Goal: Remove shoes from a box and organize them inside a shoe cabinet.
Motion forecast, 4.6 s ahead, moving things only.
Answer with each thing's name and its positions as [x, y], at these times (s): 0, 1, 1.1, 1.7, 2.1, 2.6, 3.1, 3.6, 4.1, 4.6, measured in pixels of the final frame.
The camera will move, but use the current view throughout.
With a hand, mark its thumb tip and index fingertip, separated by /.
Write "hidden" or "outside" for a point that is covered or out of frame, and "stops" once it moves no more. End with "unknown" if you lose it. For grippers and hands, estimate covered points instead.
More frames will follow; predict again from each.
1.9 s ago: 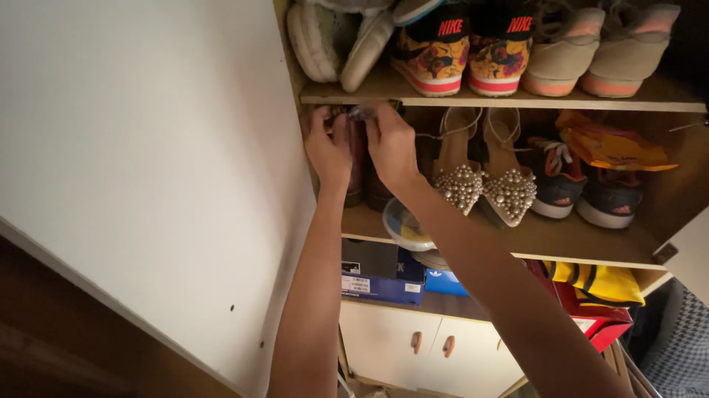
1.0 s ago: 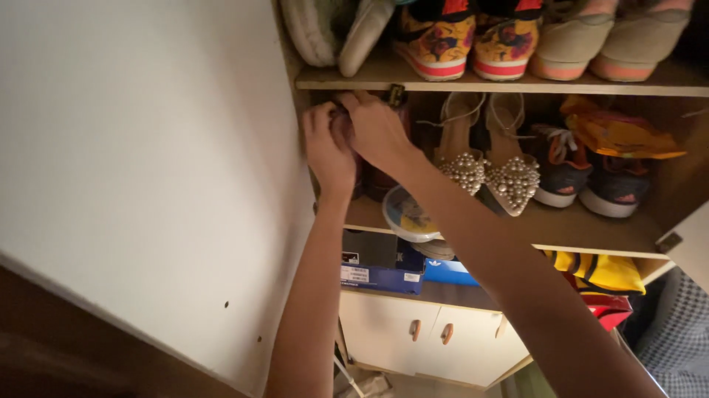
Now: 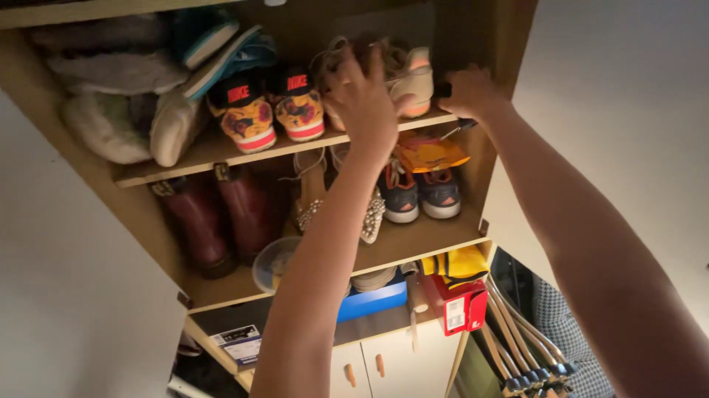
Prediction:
pair of beige sneakers with peach heels: [382, 80] [422, 84] [432, 82] [441, 101] [444, 94] stops
pair of floral Nike sneakers: [269, 108] [269, 108] [269, 108] [269, 108] [269, 108] [269, 108] [280, 122] [296, 130] [343, 116] [357, 114]
pair of teal slippers: [222, 50] [222, 50] [222, 50] [222, 50] [222, 50] [222, 50] [249, 61] [244, 57] [246, 91] [245, 102]
black shoe brush: [445, 91] [469, 21] [459, 10] [457, 93] [426, 186] [394, 166] [398, 170] [402, 175] [408, 181] [408, 181]
left hand: [409, 99]/[375, 53] [413, 85]/[407, 64] [423, 84]/[415, 62] [411, 102]/[408, 76] [403, 198]/[402, 183] [381, 191]/[381, 172] [243, 102]/[235, 55] [211, 111]/[213, 66] [233, 128]/[216, 107] [207, 154]/[176, 112]
right hand: [442, 108]/[448, 82] [463, 52]/[456, 43] [465, 44]/[463, 34] [470, 124]/[468, 93] [432, 200]/[435, 183] [389, 178]/[405, 168] [278, 117]/[273, 80] [257, 126]/[283, 94] [298, 119]/[310, 73] [208, 147]/[239, 72]

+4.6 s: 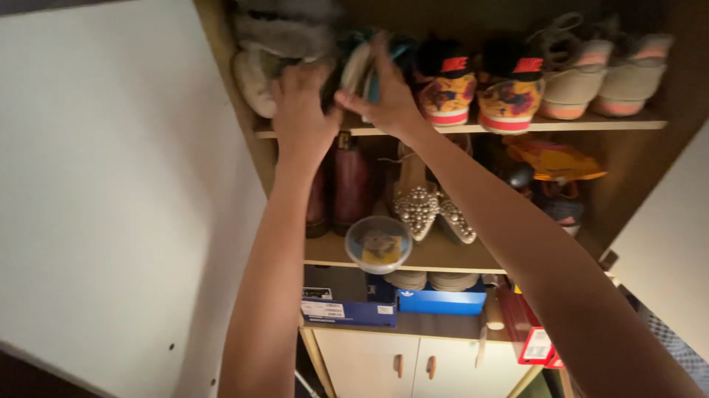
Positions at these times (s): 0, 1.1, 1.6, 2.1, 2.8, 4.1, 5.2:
pair of teal slippers: [371, 66] [368, 95] [400, 87] [400, 87] [396, 30] [499, 69] [499, 69]
round clear plastic container: [379, 244] [379, 244] [385, 245] [369, 183] [393, 108] [636, 184] [636, 184]
left hand: [333, 106]/[318, 63] [352, 158]/[337, 124] [401, 273]/[387, 264] [377, 206]/[360, 198] [389, 110]/[379, 102] [570, 383]/[568, 359] outside
right hand: [336, 100]/[378, 34] [349, 132]/[375, 70] [415, 243]/[407, 227] [376, 114]/[402, 75] [391, 46]/[409, 5] [636, 391]/[651, 352] outside

